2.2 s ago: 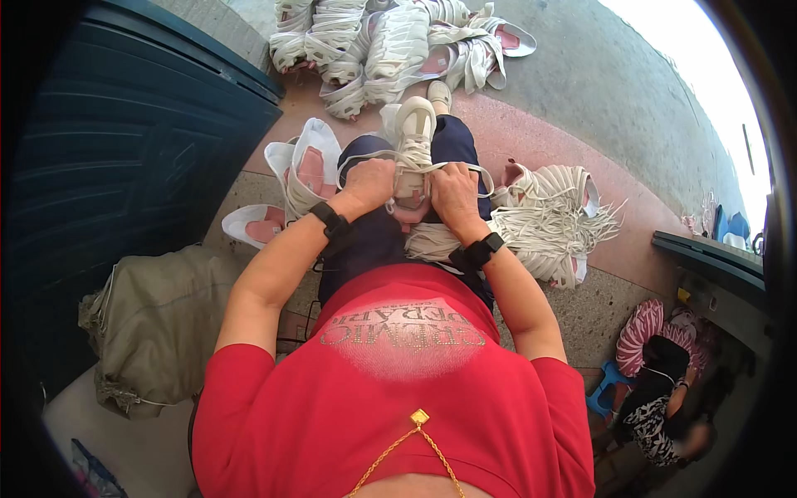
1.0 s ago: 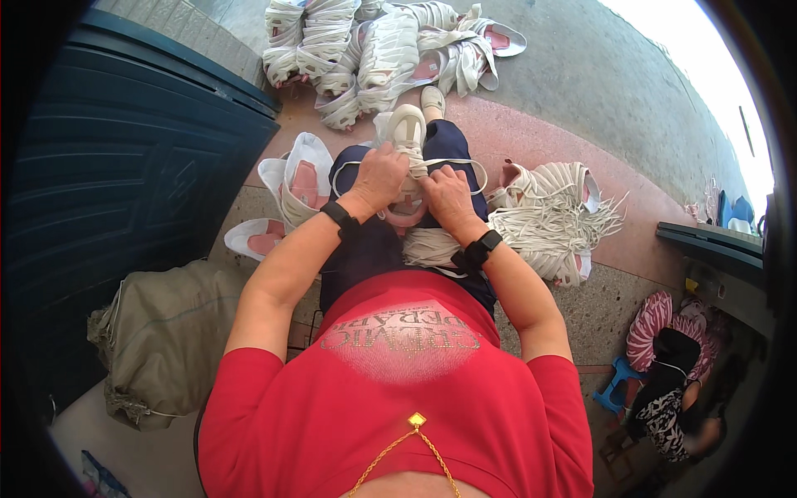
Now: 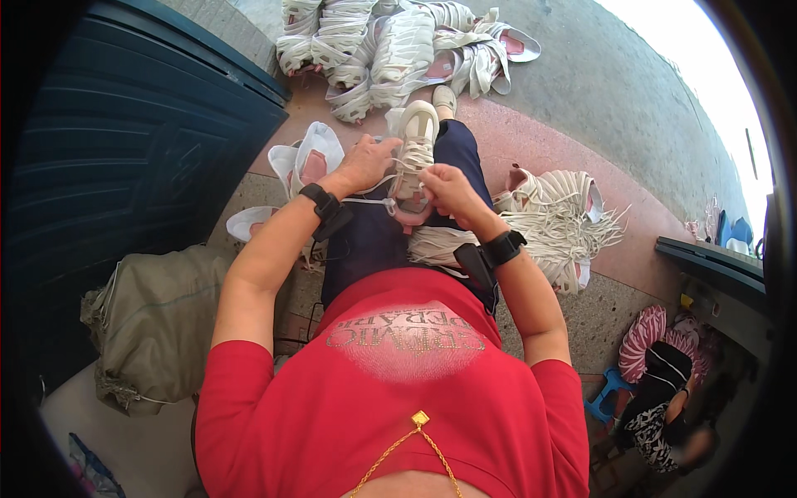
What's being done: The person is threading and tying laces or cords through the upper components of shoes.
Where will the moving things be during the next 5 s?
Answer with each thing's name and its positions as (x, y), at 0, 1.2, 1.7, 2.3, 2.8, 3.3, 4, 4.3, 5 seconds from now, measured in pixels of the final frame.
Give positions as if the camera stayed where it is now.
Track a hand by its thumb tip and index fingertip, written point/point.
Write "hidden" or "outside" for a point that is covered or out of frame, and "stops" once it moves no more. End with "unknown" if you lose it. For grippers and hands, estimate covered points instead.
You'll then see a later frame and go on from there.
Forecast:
flat cream shoelace: (413, 162) (431, 155) (446, 160) (415, 172) (415, 166) (413, 165) (413, 163) (412, 161) (418, 148)
left hand: (388, 161)/(397, 143) (408, 161)/(410, 157) (434, 169)/(437, 177) (281, 71)/(292, 81) (383, 182)/(379, 182) (392, 181)/(387, 184) (386, 181)/(387, 175) (386, 181)/(391, 173) (422, 136)/(420, 136)
right hand: (418, 175)/(420, 186) (516, 126)/(492, 128) (510, 122)/(494, 122) (499, 215)/(497, 209) (443, 192)/(443, 187) (436, 190)/(437, 187) (446, 186)/(448, 184) (443, 184)/(441, 181) (432, 140)/(436, 136)

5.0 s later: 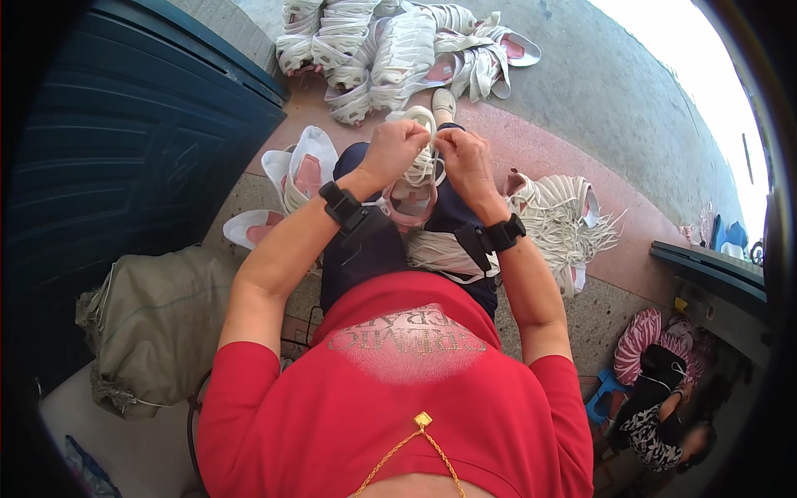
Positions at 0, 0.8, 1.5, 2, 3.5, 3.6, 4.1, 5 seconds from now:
cream and pink shoe upper: (310, 167) (277, 151) (365, 188) (365, 169) (420, 151) (420, 150) (424, 156) (419, 161)
left hand: (426, 143)/(424, 143) (248, 151)/(244, 160) (341, 203)/(339, 189) (369, 192)/(370, 167) (408, 219)/(426, 199) (407, 220)/(425, 200) (404, 182)/(394, 173) (440, 252)/(438, 248)
right hand: (436, 148)/(440, 144) (365, 201)/(367, 183) (404, 215)/(393, 180) (462, 181)/(456, 172) (432, 183)/(445, 176) (435, 183)/(445, 178) (439, 193)/(444, 192) (475, 238)/(475, 234)

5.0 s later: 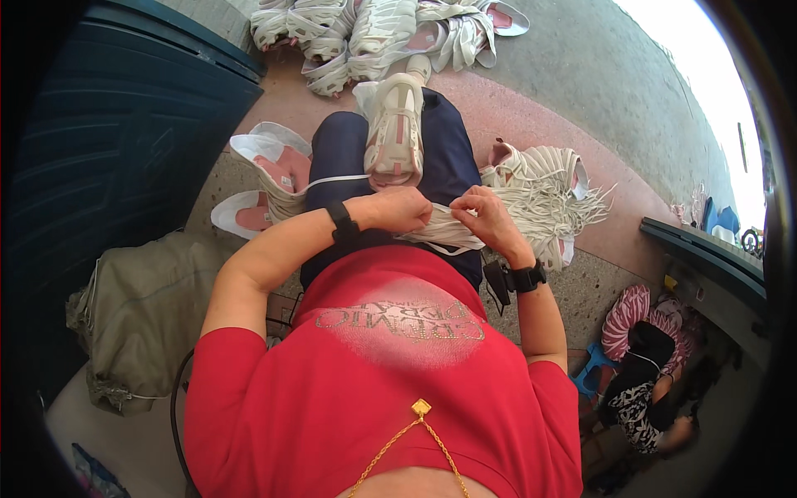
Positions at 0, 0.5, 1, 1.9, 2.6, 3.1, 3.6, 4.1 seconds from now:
flat cream shoelace: (442, 209) (411, 180) (397, 114) (398, 108) (406, 97) (384, 115) (363, 110) (400, 114)
left hand: (420, 226)/(418, 222) (404, 191)/(400, 191) (394, 109)/(391, 113) (383, 108)/(390, 95) (389, 109)/(395, 95) (148, 149)/(147, 145) (42, 275)/(40, 272) (343, 110)/(346, 113)
right hand: (457, 212)/(456, 207) (417, 178)/(408, 168) (401, 121)/(395, 118) (405, 115)/(402, 120) (396, 114)/(396, 107) (546, 186)/(543, 184) (704, 267)/(706, 260) (492, 124)/(488, 119)

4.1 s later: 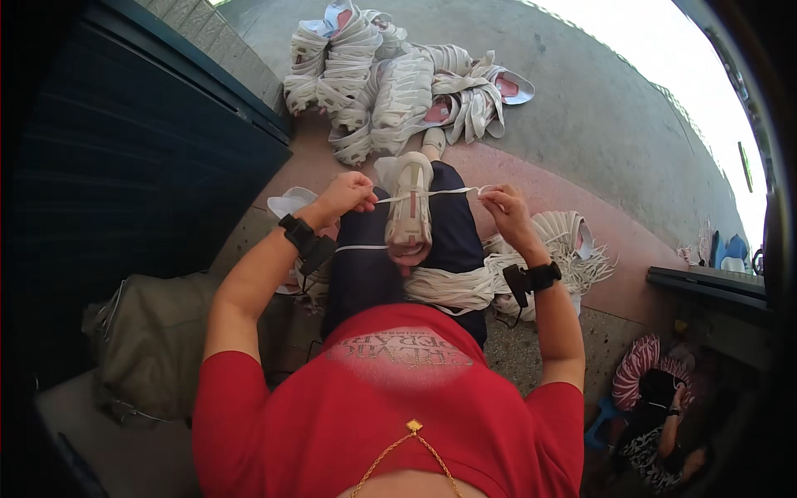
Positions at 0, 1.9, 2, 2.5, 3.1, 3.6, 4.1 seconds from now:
flat cream shoelace: (415, 194) (425, 182) (426, 182) (412, 195) (402, 181) (408, 182) (402, 185)
left hand: (368, 189)/(370, 191) (422, 202)/(415, 198) (421, 203)/(417, 200) (370, 214)/(373, 217) (393, 192)/(391, 192) (395, 193)/(394, 190) (401, 207)/(396, 197)
right hand: (491, 202)/(487, 197) (429, 205)/(430, 202) (431, 205)/(430, 203) (387, 267)/(385, 261) (413, 185)/(421, 190) (414, 183)/(420, 190) (413, 204)/(409, 204)

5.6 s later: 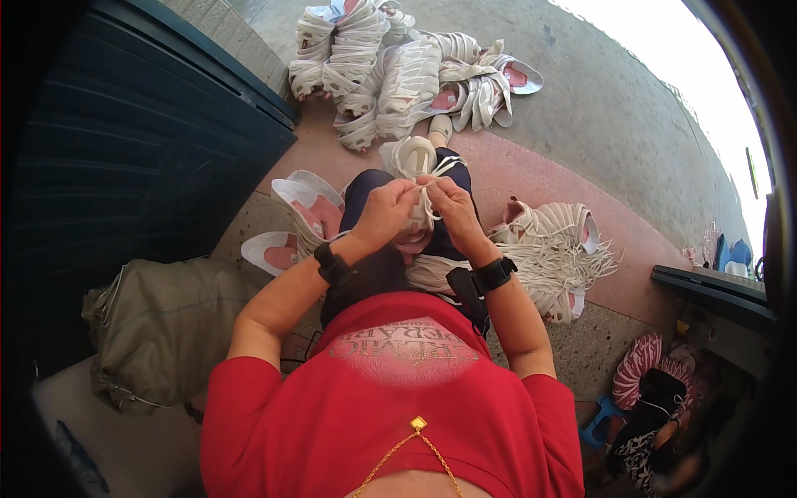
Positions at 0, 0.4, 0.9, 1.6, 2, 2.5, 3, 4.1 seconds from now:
flat cream shoelace: (425, 186) (414, 182) (427, 179) (430, 184) (444, 178) (536, 192) (584, 203) (447, 191)
left hand: (419, 193)/(419, 196) (411, 191)/(413, 201) (405, 179)/(402, 171) (415, 186)/(409, 175) (407, 177)/(405, 174) (413, 158)/(417, 149) (435, 187)/(436, 178) (441, 173)/(448, 166)
right hand: (430, 189)/(418, 187) (417, 189)/(407, 189) (447, 191)/(438, 199) (452, 186)/(444, 191) (600, 146)/(575, 130) unknown

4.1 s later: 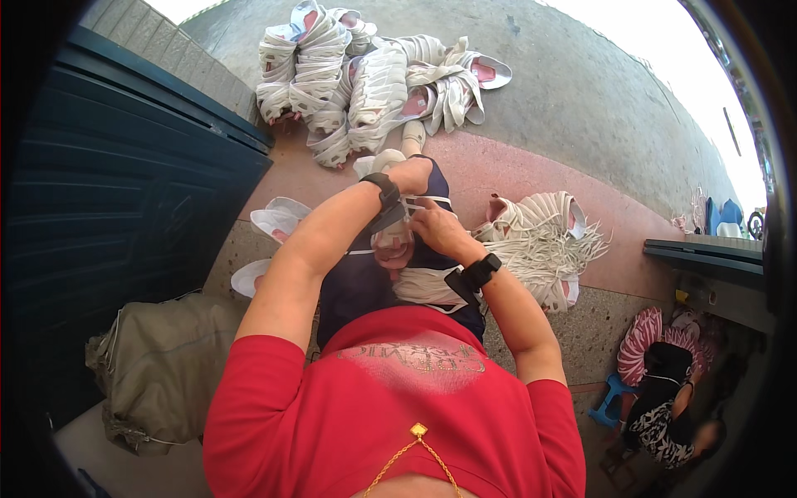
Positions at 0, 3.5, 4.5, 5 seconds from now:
flat cream shoelace: (423, 202) (567, 189) (565, 156) (576, 171)
left hand: (416, 183)/(422, 175) (410, 199)/(408, 188) (399, 178)/(410, 167) (407, 191)/(413, 178)

